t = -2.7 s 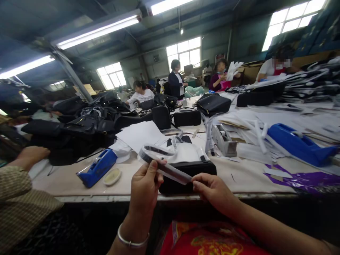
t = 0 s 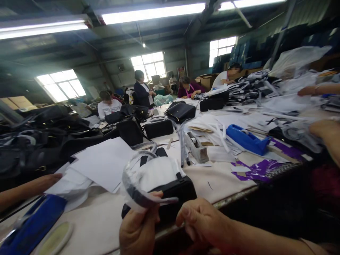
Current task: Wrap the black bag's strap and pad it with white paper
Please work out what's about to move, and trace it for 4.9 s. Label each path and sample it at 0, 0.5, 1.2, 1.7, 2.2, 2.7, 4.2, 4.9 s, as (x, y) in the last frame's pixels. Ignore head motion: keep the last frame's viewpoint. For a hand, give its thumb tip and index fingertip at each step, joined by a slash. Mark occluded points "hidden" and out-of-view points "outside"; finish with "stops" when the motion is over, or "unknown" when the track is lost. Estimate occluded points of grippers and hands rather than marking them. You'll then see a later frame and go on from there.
plastic-wrapped black strap: (134, 188) (154, 186) (149, 186) (146, 191) (153, 189) (147, 196) (147, 194) (146, 155)
left hand: (160, 206)/(158, 199) (165, 216)/(169, 227) (155, 221)/(156, 226) (164, 224)/(163, 219) (163, 234)/(166, 237) (154, 229)/(157, 233) (150, 221)/(155, 232) (151, 158)/(148, 168)
right hand: (180, 206)/(176, 220) (173, 214)/(171, 223) (171, 215)/(158, 210) (163, 229)/(153, 218) (158, 232)/(164, 237) (164, 244)/(165, 250) (158, 234)/(166, 239) (148, 158)/(157, 162)

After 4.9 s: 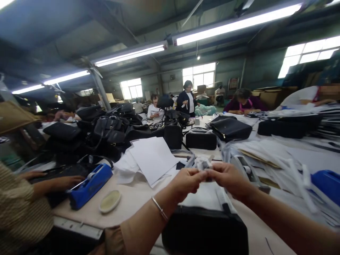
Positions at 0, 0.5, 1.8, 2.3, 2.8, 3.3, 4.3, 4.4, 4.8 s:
black bag with white paper padding: (205, 216) (205, 216) (205, 216) (205, 216) (205, 216) (198, 207) (201, 236) (203, 238) (200, 244)
plastic-wrapped black strap: (201, 166) (196, 158) (193, 162) (192, 161) (193, 161) (199, 165) (201, 194) (203, 191) (201, 191)
left hand: (208, 172)/(201, 181) (202, 168)/(201, 172) (195, 170)/(193, 173) (199, 175)/(196, 175) (202, 166)/(195, 171) (209, 173)/(200, 174) (212, 220)/(213, 228) (214, 216)/(213, 225) (215, 217)/(220, 227)
right hand: (203, 171)/(209, 178) (201, 157)/(205, 163) (197, 162)/(200, 170) (194, 169)/(199, 173) (203, 174)/(201, 176) (217, 192)/(217, 182) (228, 231)/(227, 245) (227, 223)/(228, 240) (209, 199)/(216, 211)

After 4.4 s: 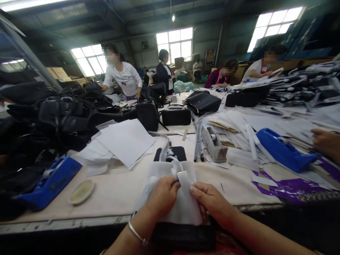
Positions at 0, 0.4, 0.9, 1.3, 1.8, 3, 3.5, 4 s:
black bag with white paper padding: (174, 200) (172, 204) (173, 204) (172, 204) (171, 202) hidden hidden (166, 189)
plastic-wrapped black strap: (173, 164) (172, 164) (172, 164) (173, 164) (172, 164) hidden hidden (166, 156)
brown cardboard strip: (185, 135) (185, 135) (185, 135) (185, 135) (185, 135) (185, 135) (185, 130) (203, 165)
left hand: (181, 182)/(181, 189) (182, 183)/(187, 189) (182, 180)/(186, 181) (181, 183)/(186, 188) (187, 199)/(190, 205) unknown
right hand: (190, 186)/(191, 198) (178, 170)/(184, 178) (178, 175)/(182, 182) (190, 189)/(197, 203) (187, 189)/(193, 197) (185, 155)/(186, 157) (185, 136)/(182, 135) (212, 165)/(214, 173)

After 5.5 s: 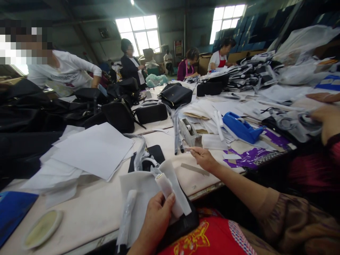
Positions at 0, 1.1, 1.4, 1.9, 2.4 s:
plastic-wrapped black strap: (148, 160) (150, 163) (149, 167) (150, 170) (151, 170)
left hand: (174, 193)/(176, 199) (176, 193)/(178, 195) (174, 194)/(177, 200) (176, 192)/(173, 203) (177, 194)/(175, 207)
right hand: (191, 150)/(187, 150) (176, 193)/(172, 196) (168, 198)/(166, 195) (167, 194)/(167, 194) (182, 191)/(187, 197)

